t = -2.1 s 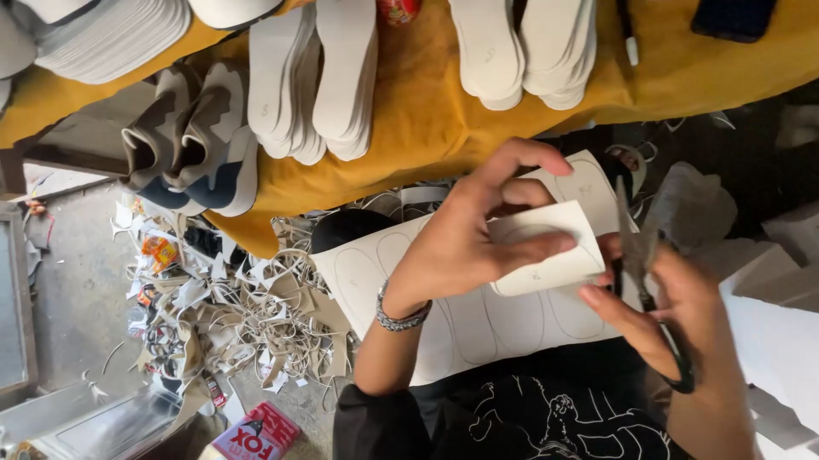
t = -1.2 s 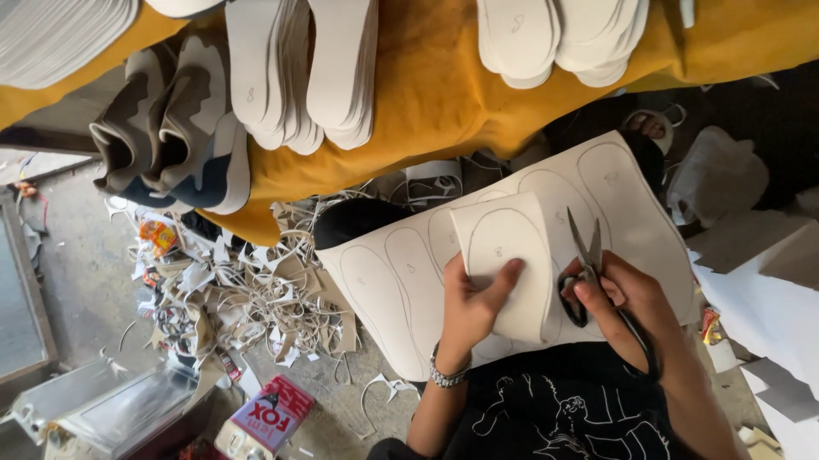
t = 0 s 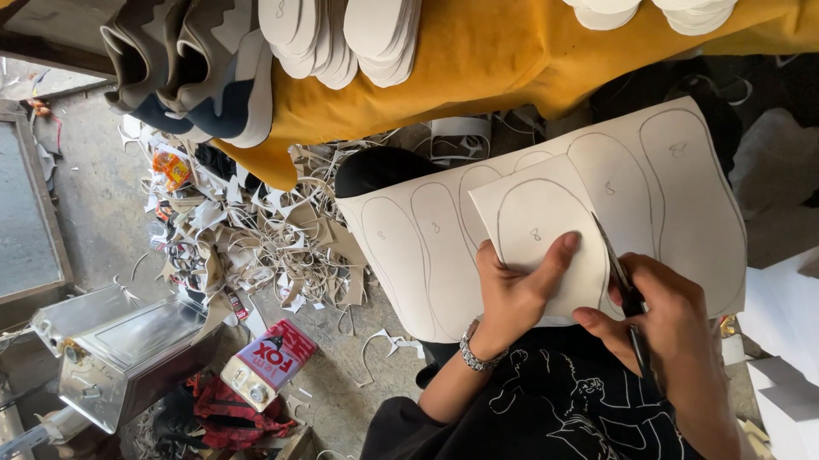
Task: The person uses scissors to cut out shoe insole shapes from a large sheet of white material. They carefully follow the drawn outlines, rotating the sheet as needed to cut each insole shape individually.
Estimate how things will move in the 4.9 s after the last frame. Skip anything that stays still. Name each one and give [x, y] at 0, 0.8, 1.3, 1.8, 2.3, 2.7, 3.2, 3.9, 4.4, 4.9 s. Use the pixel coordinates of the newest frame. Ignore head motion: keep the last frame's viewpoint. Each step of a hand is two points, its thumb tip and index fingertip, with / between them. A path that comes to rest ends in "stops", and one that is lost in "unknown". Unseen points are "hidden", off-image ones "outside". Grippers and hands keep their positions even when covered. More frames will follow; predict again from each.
black-handled scissors: [627, 289] [635, 289] [637, 288] [639, 288] [634, 286] [630, 285] [628, 291] [632, 293] [655, 285] [636, 297]
white insole piece marked 8: [543, 240] [555, 252] [558, 258] [560, 266] [557, 267] [555, 271] [554, 275] [563, 288] [526, 268] [534, 268]
left hand: [578, 236]/[527, 279] [586, 259]/[581, 254] [588, 265]/[578, 270] [588, 273]/[583, 266] [585, 277]/[581, 269] [581, 280]/[576, 265] [566, 285]/[574, 266] [569, 278]/[537, 307] [531, 246]/[507, 281] [538, 243]/[513, 277]
right hand: [577, 311]/[622, 306] [583, 313]/[627, 305] [586, 315]/[623, 288] [586, 324]/[629, 296] [586, 333]/[611, 249] [587, 333]/[615, 293] [579, 339]/[612, 293] [592, 351]/[640, 308] [633, 299]/[630, 282] [614, 327]/[609, 308]

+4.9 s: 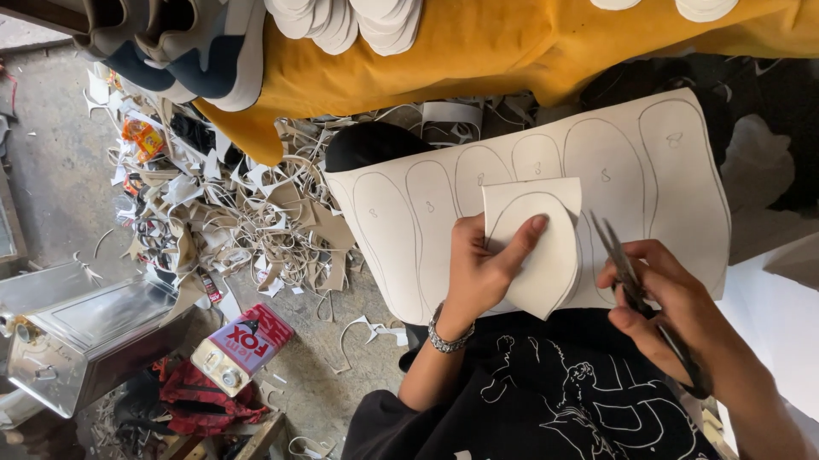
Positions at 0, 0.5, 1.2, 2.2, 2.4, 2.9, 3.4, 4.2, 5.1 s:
black-handled scissors: [628, 281] [594, 337] [606, 365] [596, 321] [579, 365] [611, 326] [597, 296] [596, 299] [601, 292]
white insole piece marked 8: [536, 245] [527, 236] [529, 244] [531, 243] [526, 240] [525, 244] [528, 245] [536, 256] [538, 265]
left hand: [543, 220]/[514, 255] [533, 210]/[509, 245] [536, 217]/[510, 250] [536, 221]/[532, 217] [529, 216]/[524, 209] [527, 221]/[524, 216] [531, 222]/[528, 212] [543, 239]/[540, 227] [551, 243]/[521, 267]
right hand: [605, 310]/[601, 292] [565, 357]/[582, 326] [590, 407]/[576, 347] [588, 352]/[570, 311] [568, 387]/[555, 334] [611, 358]/[594, 327] [597, 332]/[591, 281] [588, 326]/[579, 283] [600, 331]/[596, 296]

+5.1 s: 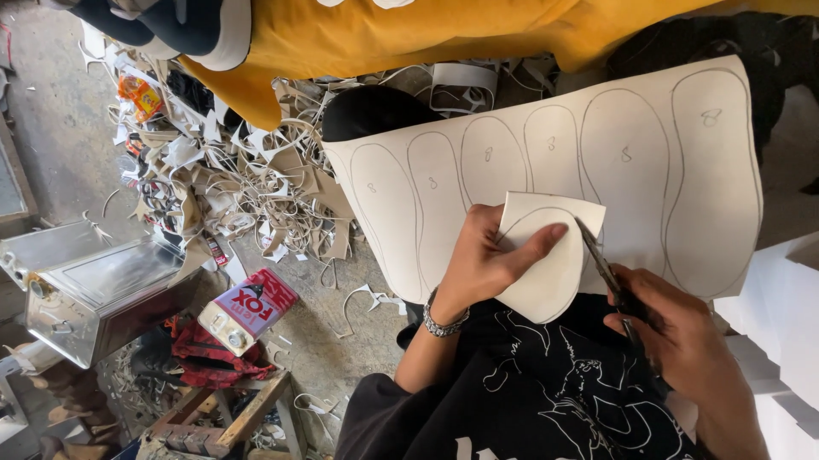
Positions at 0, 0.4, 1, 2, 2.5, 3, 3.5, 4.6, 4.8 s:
black-handled scissors: [612, 281] [611, 280] [615, 279] [622, 286] [638, 290] [640, 286] [688, 272] [662, 291] [662, 290]
white insole piece marked 8: [545, 254] [549, 260] [556, 263] [569, 272] [564, 283] [553, 286] [547, 262] [525, 246] [520, 241]
left hand: [562, 232]/[527, 255] [566, 241]/[548, 262] [575, 246]/[557, 263] [587, 259]/[571, 269] [591, 277]/[596, 269] [590, 281]/[553, 284] [457, 227]/[473, 231] [611, 282]/[601, 289] [568, 266]/[601, 273]
right hand: [607, 322]/[606, 285] [605, 320]/[604, 291] [611, 321]/[607, 282] [599, 331]/[630, 310] [609, 345]/[635, 298] [610, 344]/[642, 296] [648, 306]/[664, 285] [625, 332]/[638, 283] [628, 338]/[656, 291]

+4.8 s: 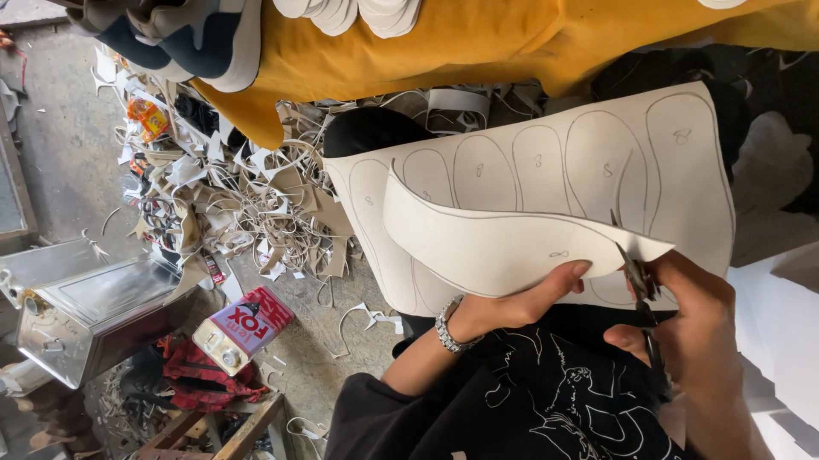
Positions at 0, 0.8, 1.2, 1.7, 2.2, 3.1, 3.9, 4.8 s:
black-handled scissors: [640, 291] [642, 284] [643, 285] [642, 281] [632, 278] [632, 280] [629, 280] [621, 282]
white insole piece marked 8: [509, 250] [489, 227] [495, 215] [495, 208] [500, 206] [508, 194] [521, 204] [537, 207]
left hand: [555, 275]/[585, 280] [526, 262]/[564, 272] [535, 270]/[573, 277] [570, 285]/[570, 271] [561, 259]/[558, 244] [552, 241]/[497, 281] [567, 252]/[506, 292] [548, 237]/[526, 264]
right hand: [609, 335]/[635, 293] [603, 339]/[632, 282] [606, 336]/[637, 284] [609, 337]/[634, 286] [599, 324]/[629, 282] [604, 337]/[628, 276] [590, 328]/[625, 289] [586, 326]/[607, 290]

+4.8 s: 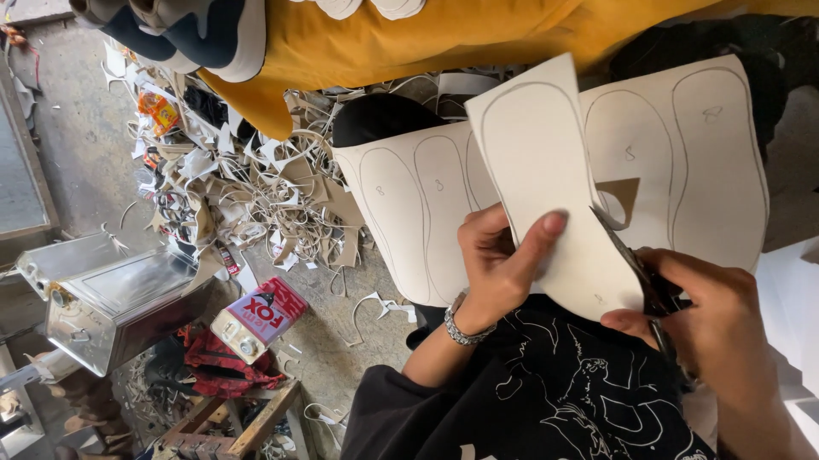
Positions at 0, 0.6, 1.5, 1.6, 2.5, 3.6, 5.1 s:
black-handled scissors: [640, 271] [632, 281] [625, 282] [627, 283] [636, 280] [641, 280] [648, 285]
white insole piece marked 8: [550, 194] [565, 209] [573, 275] [576, 276] [588, 284] [586, 298] [577, 295]
left hand: [562, 226]/[539, 254] [566, 224]/[532, 267] [592, 249]/[514, 292] [594, 249]/[527, 290] [602, 259]/[570, 288] [597, 246]/[551, 284] [603, 259]/[572, 286]
right hand: [602, 317]/[624, 279] [599, 337]/[631, 300] [636, 316]/[621, 309] [640, 312]/[624, 315] [636, 307]/[639, 319] [650, 319]/[630, 296] [615, 342]/[640, 284]

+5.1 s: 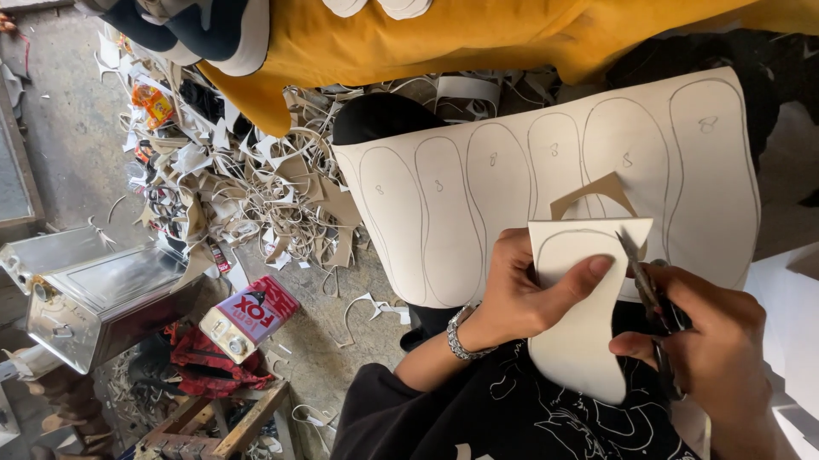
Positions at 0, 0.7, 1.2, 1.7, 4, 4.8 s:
white insole piece marked 8: [578, 296] [575, 292] [567, 288] [553, 292] [489, 278] [482, 230]
left hand: [605, 261]/[573, 288] [606, 285]/[611, 278] [601, 289]/[615, 285] [595, 292]/[601, 290] [578, 241]/[559, 286] [538, 274]/[583, 288]
right hand: [612, 345]/[636, 288] [618, 357]/[678, 320] [621, 352]/[646, 274] [618, 352]/[641, 278] [618, 350]/[657, 301] [609, 354]/[644, 291]

